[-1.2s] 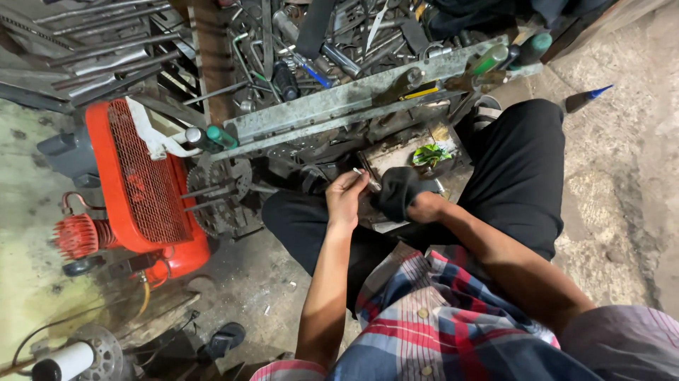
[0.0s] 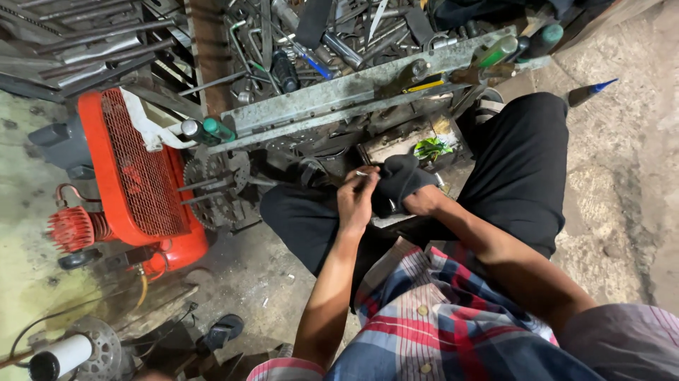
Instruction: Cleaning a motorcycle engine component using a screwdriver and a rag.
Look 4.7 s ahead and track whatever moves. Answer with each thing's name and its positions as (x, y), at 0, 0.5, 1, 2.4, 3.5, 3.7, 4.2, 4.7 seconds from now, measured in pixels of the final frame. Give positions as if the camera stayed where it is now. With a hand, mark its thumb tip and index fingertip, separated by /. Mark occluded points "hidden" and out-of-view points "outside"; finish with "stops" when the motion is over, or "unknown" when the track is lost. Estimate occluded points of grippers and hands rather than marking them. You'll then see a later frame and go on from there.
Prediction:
dark grey rag: (398, 182) (396, 183) (394, 178) (412, 171) (397, 184) (395, 182) (393, 188) (392, 189)
slim metal screwdriver: (366, 175) (369, 171) (367, 173) (383, 183) (377, 181) (372, 177) (277, 108) (258, 40)
left hand: (372, 174)/(374, 170) (375, 173)/(380, 169) (371, 176)/(372, 171) (395, 192)/(386, 186) (387, 186)/(382, 174) (378, 183)/(376, 171) (256, 70)/(260, 57) (268, 38)/(256, 34)
right hand: (389, 187)/(386, 179) (389, 183)/(381, 175) (392, 188)/(383, 176) (408, 171)/(404, 170) (394, 196)/(390, 189) (395, 194)/(388, 187) (393, 195)/(390, 192) (391, 194)/(390, 196)

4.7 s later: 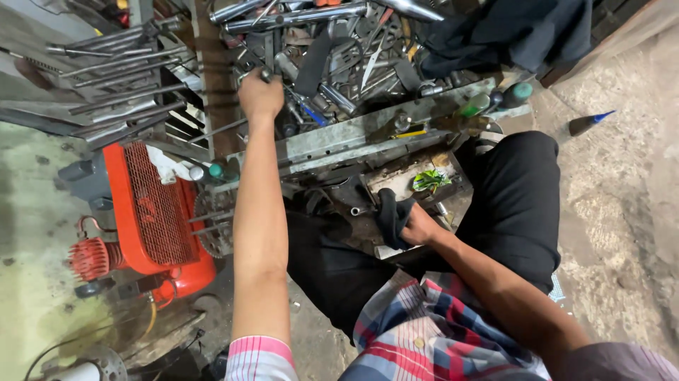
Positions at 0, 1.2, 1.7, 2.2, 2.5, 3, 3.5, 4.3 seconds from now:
dark grey rag: (392, 217) (403, 203) (405, 192) (402, 197) (393, 193) (365, 198) (354, 227) (355, 207)
slim metal screwdriver: (265, 75) (280, 99) stops
metal engine component: hidden hidden hidden hidden (389, 228) (386, 223) (396, 230) (421, 229)
left hand: (274, 72)/(264, 69) (397, 228)/(390, 212) (409, 223)/(402, 217) (405, 230)/(402, 220) (362, 213)/(362, 205) (357, 207)/(358, 188) (328, 239)/(326, 220) (331, 244)/(317, 233)
right hand: (390, 222)/(390, 223) (398, 200)/(395, 205) (401, 198)/(395, 197) (393, 202)/(388, 200) (400, 201)/(390, 196) (409, 193)/(393, 188) (411, 207)/(405, 210) (428, 196)/(435, 178)

